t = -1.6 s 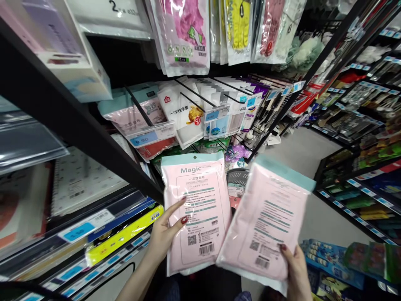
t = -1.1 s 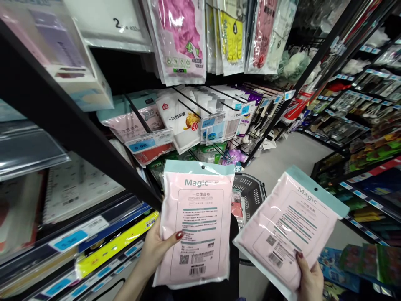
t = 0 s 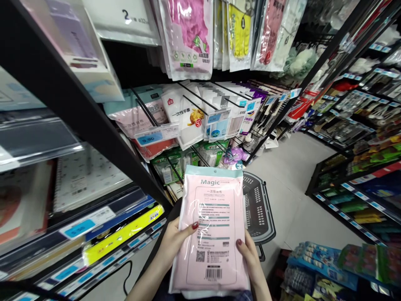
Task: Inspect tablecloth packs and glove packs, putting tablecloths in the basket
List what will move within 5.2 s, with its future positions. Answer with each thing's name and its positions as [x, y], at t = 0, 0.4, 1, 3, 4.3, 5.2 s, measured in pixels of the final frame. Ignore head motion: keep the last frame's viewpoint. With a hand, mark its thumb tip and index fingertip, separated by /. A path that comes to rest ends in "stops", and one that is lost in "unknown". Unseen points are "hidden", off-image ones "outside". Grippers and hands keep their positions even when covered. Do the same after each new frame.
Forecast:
pink and red tablecloth pack: [212, 230] [212, 230] [212, 231] [214, 226] [209, 234] [222, 230]
left hand: [197, 223]/[199, 216] [197, 221]/[199, 211] [198, 222]/[199, 212] [198, 223]/[193, 206] [196, 219]/[195, 206] [194, 214]/[195, 206]

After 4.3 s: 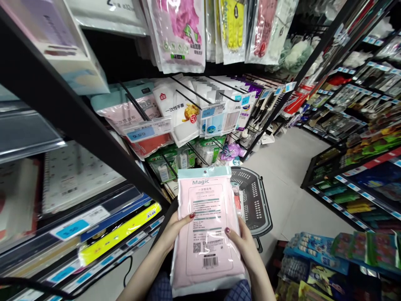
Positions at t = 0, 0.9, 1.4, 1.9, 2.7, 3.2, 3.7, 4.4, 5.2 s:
pink and red tablecloth pack: hidden [189, 212] [198, 197] [181, 187] [241, 226] [222, 204] [209, 230] [225, 221] [234, 197]
pink and red tablecloth pack: [207, 228] [219, 224] [226, 207] [215, 224] [203, 226] [191, 195] hidden hidden [210, 218]
left hand: [193, 214]/[192, 202] [191, 210]/[192, 202] [207, 221]/[209, 206] [192, 216]/[195, 207] [186, 228]/[187, 211] [206, 218]/[205, 210] [188, 217]/[196, 218] [212, 208]/[212, 204] [196, 218]/[194, 213]
right hand: [229, 227]/[227, 214] [243, 228]/[243, 211] [221, 234]/[222, 209] [238, 224]/[243, 206] [239, 226]/[235, 221] [211, 238]/[211, 218] [233, 221]/[230, 205] [239, 227]/[235, 224] [239, 196]/[241, 196]

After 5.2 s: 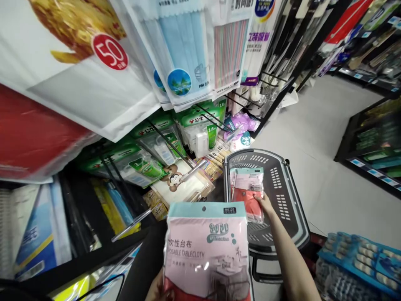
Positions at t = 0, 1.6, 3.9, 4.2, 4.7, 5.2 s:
pink and red tablecloth pack: [207, 268] [245, 195] hidden hidden hidden hidden

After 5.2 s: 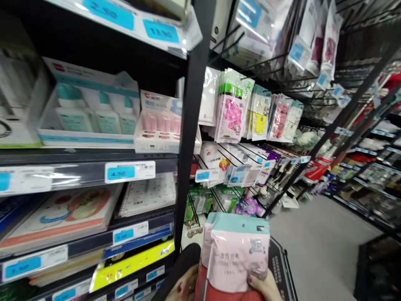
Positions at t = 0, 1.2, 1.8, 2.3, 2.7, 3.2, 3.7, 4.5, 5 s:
pink and red tablecloth pack: [235, 263] [220, 290] [224, 300] outside outside outside stops
left hand: [188, 278]/[204, 259] [214, 272]/[219, 259] [217, 276]/[221, 262] [222, 273]/[225, 260] [219, 274]/[221, 269] stops
right hand: [248, 272]/[245, 258] [238, 295]/[239, 285] outside outside [209, 293]/[209, 284] outside unknown

